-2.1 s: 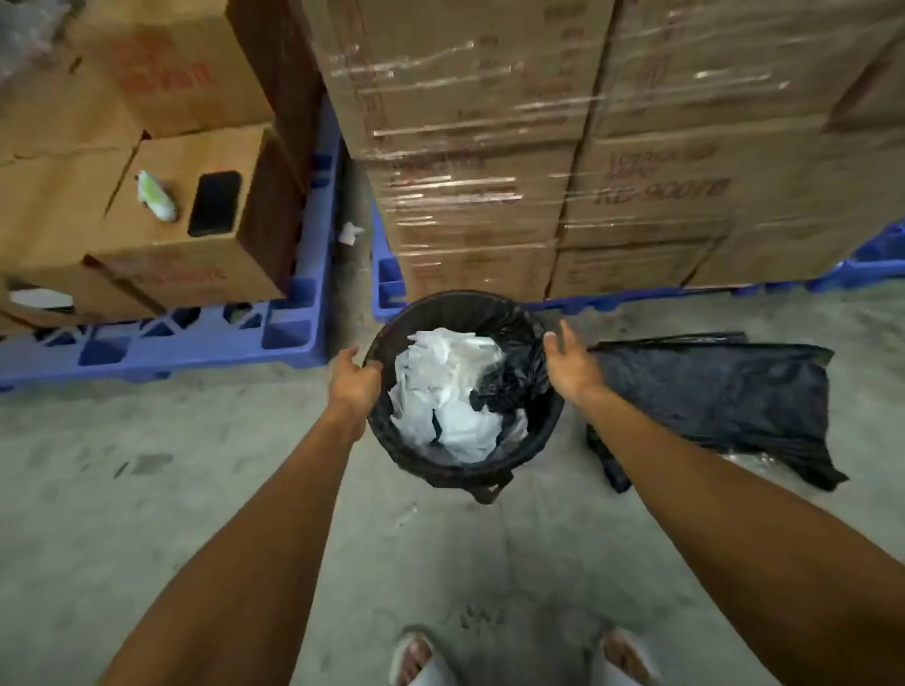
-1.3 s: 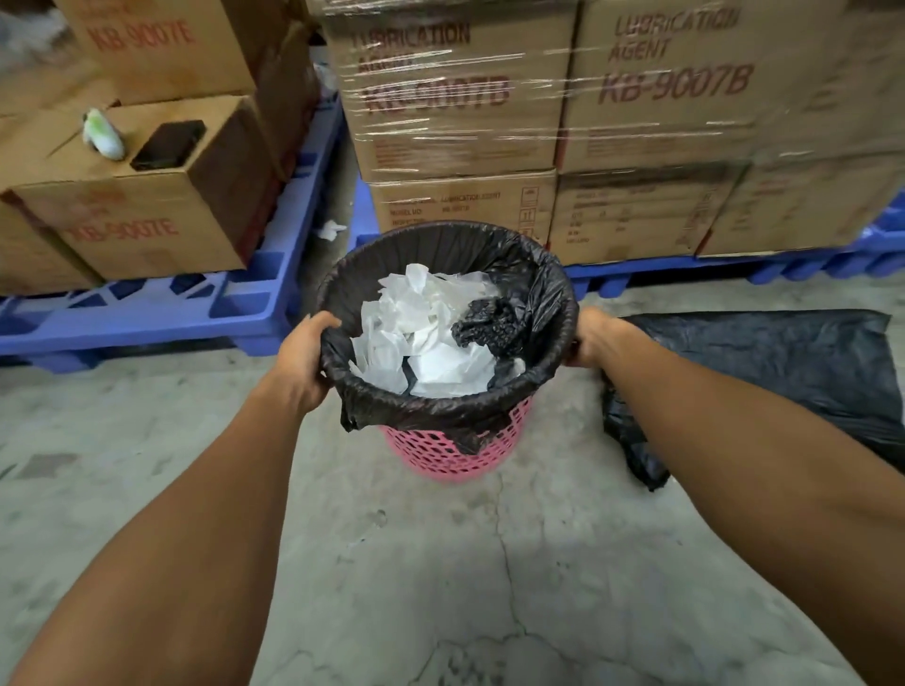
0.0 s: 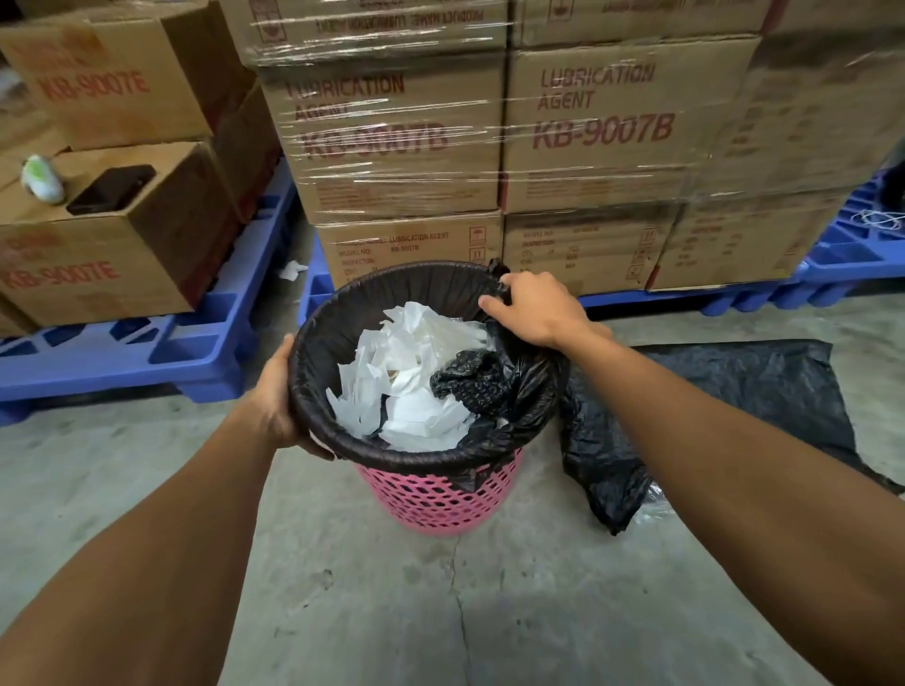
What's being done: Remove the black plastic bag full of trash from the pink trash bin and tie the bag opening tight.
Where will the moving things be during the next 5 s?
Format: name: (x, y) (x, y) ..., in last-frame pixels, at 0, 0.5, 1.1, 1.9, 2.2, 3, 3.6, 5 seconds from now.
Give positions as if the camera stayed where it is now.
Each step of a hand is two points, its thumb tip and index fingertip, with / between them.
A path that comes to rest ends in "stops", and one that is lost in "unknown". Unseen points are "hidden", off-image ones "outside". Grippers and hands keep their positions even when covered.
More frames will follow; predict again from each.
black bag full of trash: (428, 371) (439, 377) (437, 376) (455, 378) (450, 382) (431, 365) (439, 371) (443, 373)
left hand: (314, 326)/(344, 389) (335, 347)/(334, 352) (342, 308)/(345, 268) (448, 422)/(435, 407) (464, 269)/(457, 273) (384, 143)/(393, 174) (428, 298)/(425, 282) (381, 276)/(401, 303)
right hand: (489, 294)/(505, 290) (531, 267)/(537, 277) (504, 289)/(511, 293) (498, 246)/(494, 272) (456, 232)/(447, 249) (380, 248)/(383, 190) (408, 211)/(401, 224) (471, 215)/(456, 212)

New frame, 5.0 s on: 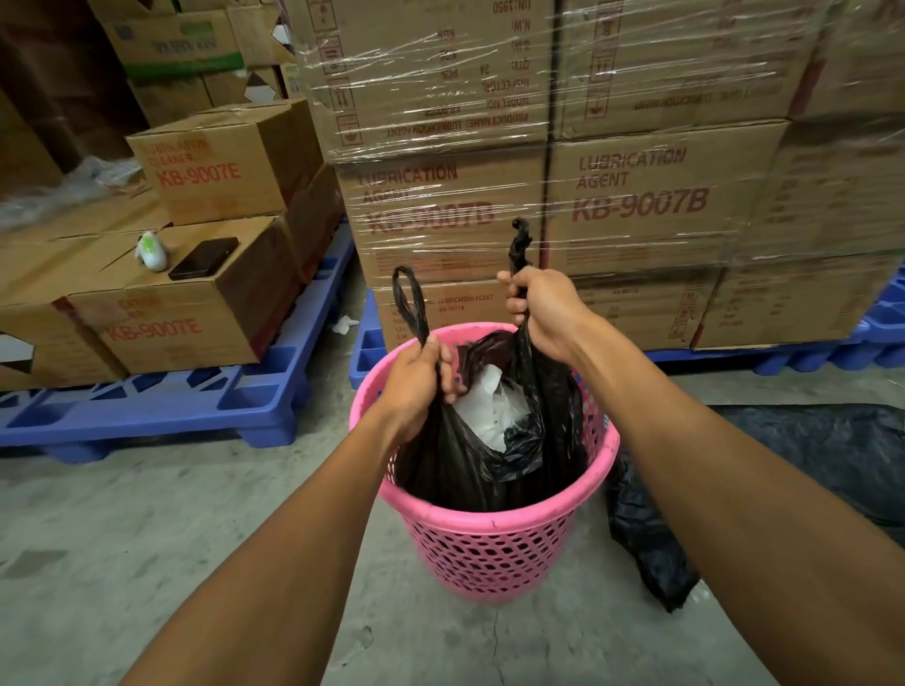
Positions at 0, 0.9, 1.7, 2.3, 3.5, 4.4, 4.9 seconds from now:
left hand: (432, 337)/(450, 362) (440, 331)/(475, 345) (455, 341)/(449, 351) (461, 339)/(451, 353) (449, 344)/(456, 359) (445, 351)/(442, 349) (402, 338)/(391, 356)
right hand: (516, 283)/(503, 281) (459, 369)/(452, 331) (465, 333)/(484, 317) (493, 354)/(465, 342) (476, 361)/(463, 357) (479, 380)/(470, 363) (537, 296)/(531, 310)

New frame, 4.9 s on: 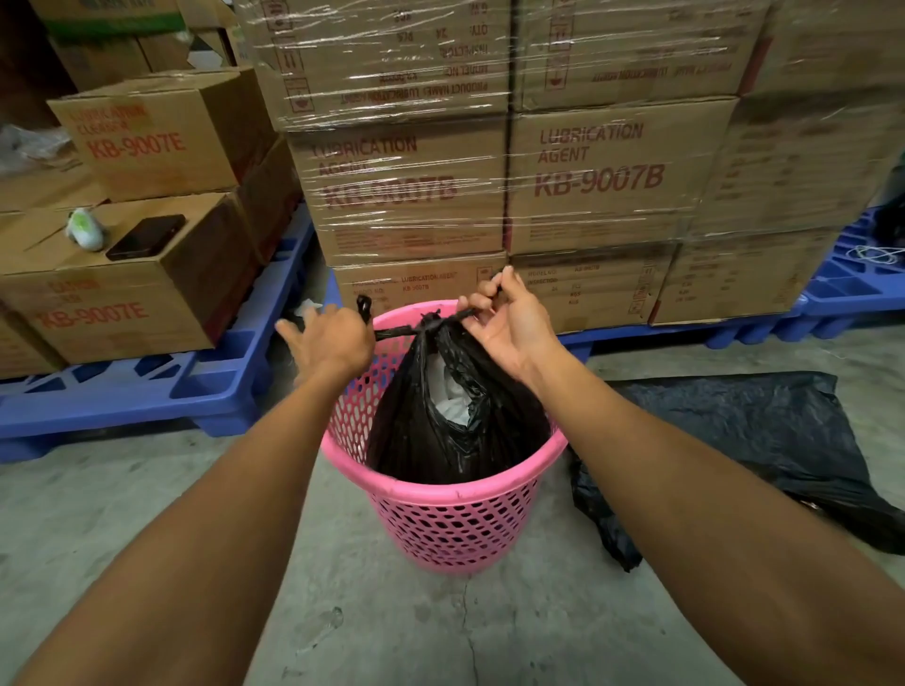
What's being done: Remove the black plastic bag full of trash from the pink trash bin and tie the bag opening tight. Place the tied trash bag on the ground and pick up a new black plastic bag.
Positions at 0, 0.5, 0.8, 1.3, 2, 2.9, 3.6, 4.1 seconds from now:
pink mesh trash bin: (447, 443) (447, 443) (447, 443) (447, 443) (437, 410) (463, 432) (441, 417) (445, 422)
black bag full of trash: (457, 414) (457, 425) (457, 430) (458, 430) (455, 443) (386, 290) (252, 449) (264, 488)
left hand: (363, 317)/(353, 336) (315, 344)/(317, 359) (468, 258)/(436, 289) (475, 371)/(469, 362) (419, 357)/(420, 370) (277, 88)/(217, 123) (200, 383)/(155, 382) (326, 366)/(321, 347)
right hand: (500, 271)/(493, 285) (478, 340)/(484, 359) (426, 334)/(423, 315) (418, 263)/(429, 302) (541, 388)/(570, 340) (552, 385)/(577, 341) (549, 375)/(570, 340) (550, 378)/(568, 340)

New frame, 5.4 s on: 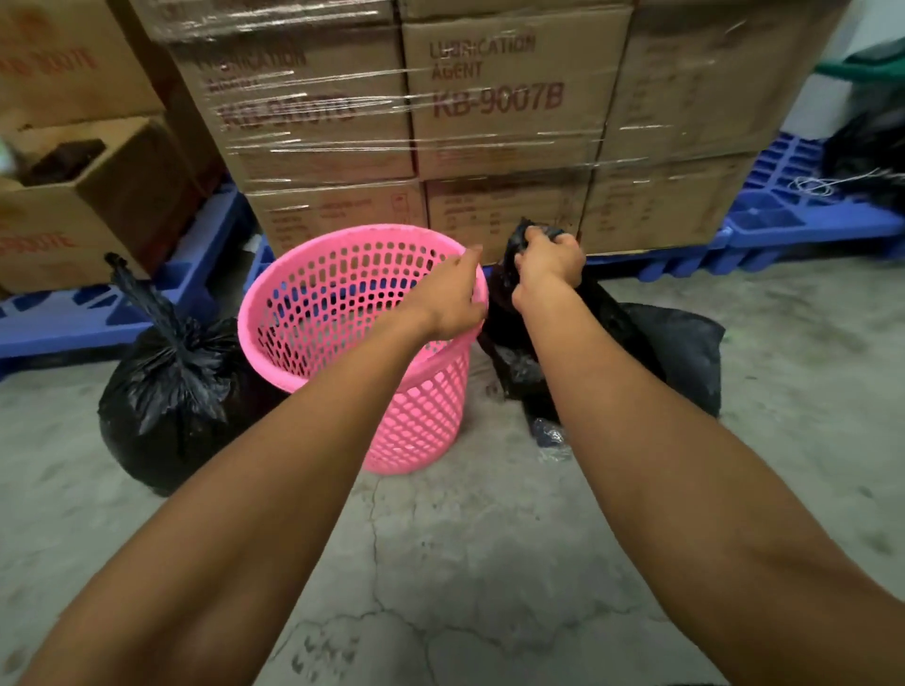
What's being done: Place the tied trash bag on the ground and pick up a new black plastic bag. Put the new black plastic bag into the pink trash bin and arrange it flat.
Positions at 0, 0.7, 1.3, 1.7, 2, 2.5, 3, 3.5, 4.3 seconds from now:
pink mesh trash bin: (368, 347) (368, 347) (368, 347) (368, 347) (368, 347) (368, 347) (368, 347) (368, 347) (387, 363)
empty black plastic bag: (601, 339) (559, 326) (500, 263) (406, 212) (355, 296) (375, 304) (372, 302) (367, 313) (391, 333)
left hand: (479, 305)/(473, 246) (527, 157)/(546, 131) (420, 187)/(420, 130) (286, 139)/(285, 131) (297, 222)/(294, 219) (306, 262)/(289, 210) (298, 260)/(300, 240) (334, 237)/(337, 239) (334, 254)/(336, 248)
right hand: (529, 229)/(530, 239) (546, 226)/(561, 212) (430, 181)/(424, 167) (442, 199)/(428, 182) (360, 316)/(367, 317) (413, 251)/(408, 244) (469, 234)/(466, 222) (428, 218)/(424, 224) (481, 274)/(473, 284)

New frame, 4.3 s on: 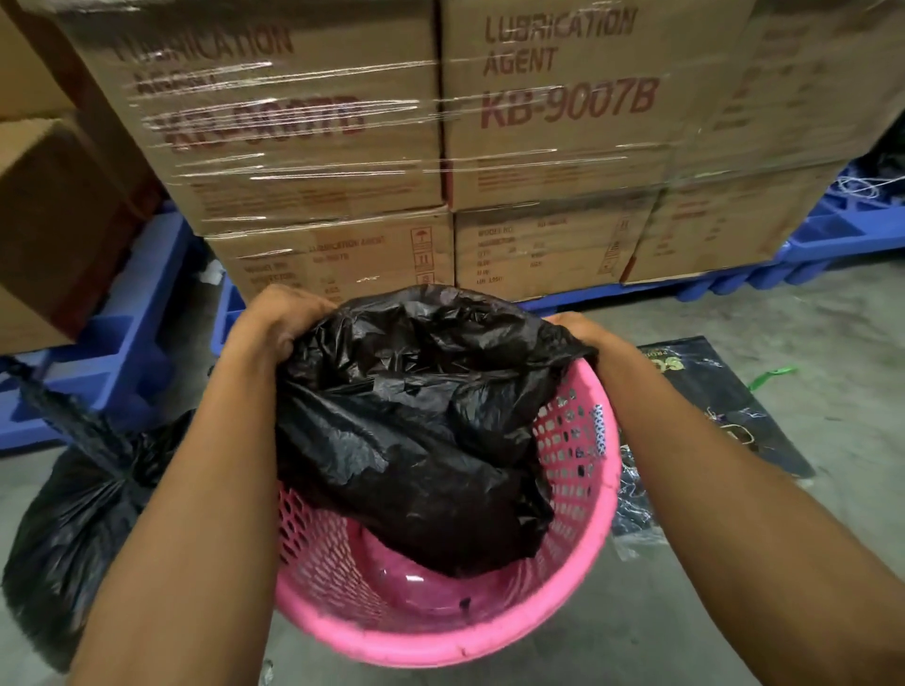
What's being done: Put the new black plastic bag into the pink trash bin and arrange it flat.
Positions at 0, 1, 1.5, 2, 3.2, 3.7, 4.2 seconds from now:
pink mesh trash bin: (438, 488) (447, 525) (452, 550) (470, 638) stops
empty black plastic bag: (421, 417) (419, 384) (427, 381) (436, 376) (435, 396) (452, 376) (459, 363)
left hand: (338, 318)/(342, 310) (286, 336)/(276, 361) (298, 337)/(308, 345) (317, 352)/(263, 329) (572, 517)/(585, 522) (390, 485)/(370, 501) (325, 416)/(322, 403)
right hand: (538, 334)/(529, 349) (575, 320)/(562, 324) (593, 335)/(599, 344) (593, 361)/(579, 349) (574, 355)/(569, 368) (588, 351)/(584, 371) (596, 367)/(594, 375)

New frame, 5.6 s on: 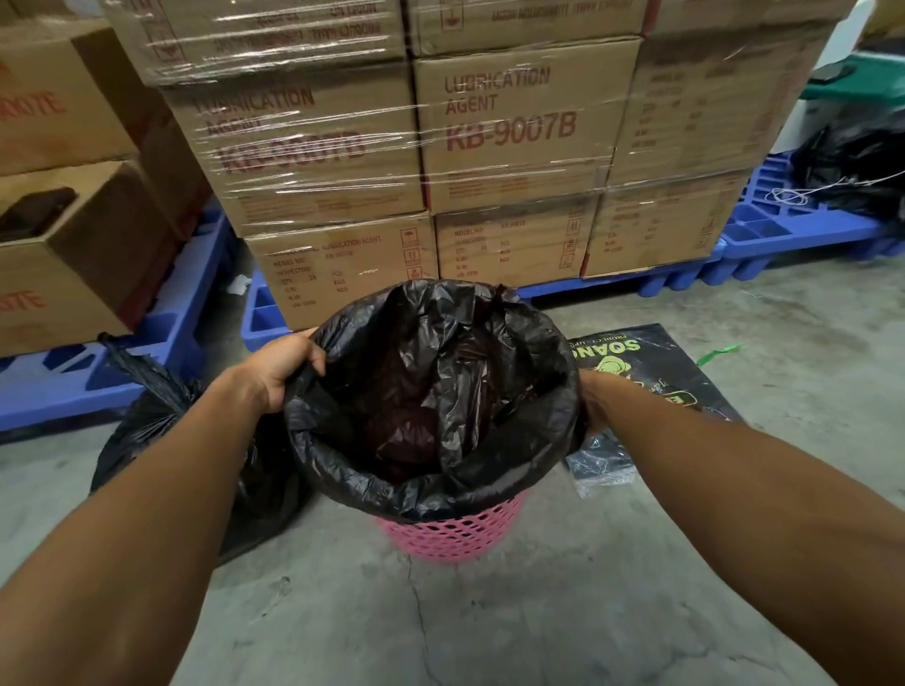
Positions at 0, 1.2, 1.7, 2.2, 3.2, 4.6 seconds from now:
pink mesh trash bin: (436, 424) (423, 430) (362, 384) (338, 365) (335, 368) (421, 373)
empty black plastic bag: (434, 399) (437, 404) (453, 414) (462, 424) (464, 417) (430, 353)
left hand: (315, 380)/(350, 336) (333, 344)/(348, 336) (349, 338)/(366, 307) (353, 333)/(378, 307) (338, 345)/(365, 301) (328, 346)/(327, 301)
right hand: (539, 394)/(541, 418) (422, 345)/(430, 344) (412, 494)/(403, 431) (416, 516)/(404, 470) (464, 488)/(455, 462) (532, 305)/(531, 271)

